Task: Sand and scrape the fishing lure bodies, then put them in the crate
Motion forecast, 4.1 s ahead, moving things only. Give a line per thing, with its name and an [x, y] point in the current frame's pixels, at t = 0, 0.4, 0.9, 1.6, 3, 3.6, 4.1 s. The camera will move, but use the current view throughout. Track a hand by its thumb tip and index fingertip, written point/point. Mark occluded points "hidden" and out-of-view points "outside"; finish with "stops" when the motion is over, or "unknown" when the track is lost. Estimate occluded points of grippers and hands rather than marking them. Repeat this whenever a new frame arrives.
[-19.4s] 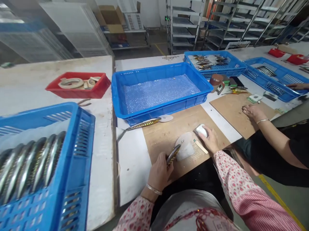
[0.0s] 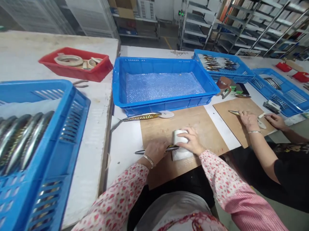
white sanding block: [181, 137] [179, 137] [188, 140] [193, 140] [195, 139] [180, 137] [181, 138]
right hand: [179, 143]/[180, 137] [179, 144]/[181, 137] [181, 145]/[182, 138] [183, 146]/[185, 138] [185, 145]/[187, 138] [181, 145]/[183, 137] [177, 144]/[179, 135]

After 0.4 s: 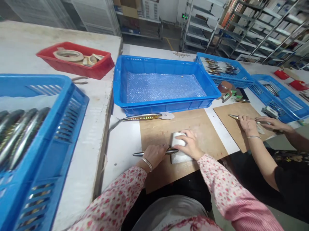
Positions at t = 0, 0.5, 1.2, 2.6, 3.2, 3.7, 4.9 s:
gold fishing lure with clear lip: [160, 152] [160, 153] [161, 153] [159, 153] [159, 153] [160, 152] [178, 161]
white sanding block: [179, 140] [188, 143] [193, 143] [195, 142] [180, 140] [181, 141] [192, 140]
left hand: [164, 154]/[165, 150] [164, 155]/[165, 150] [165, 154]/[165, 150] [163, 155]/[164, 151] [164, 154]/[164, 150] [165, 154]/[165, 150] [179, 167]/[177, 161]
right hand: [179, 147]/[181, 140] [180, 147]/[182, 140] [183, 148]/[185, 141] [185, 148]/[187, 141] [181, 148]/[183, 140] [176, 147]/[179, 137] [186, 149]/[189, 142]

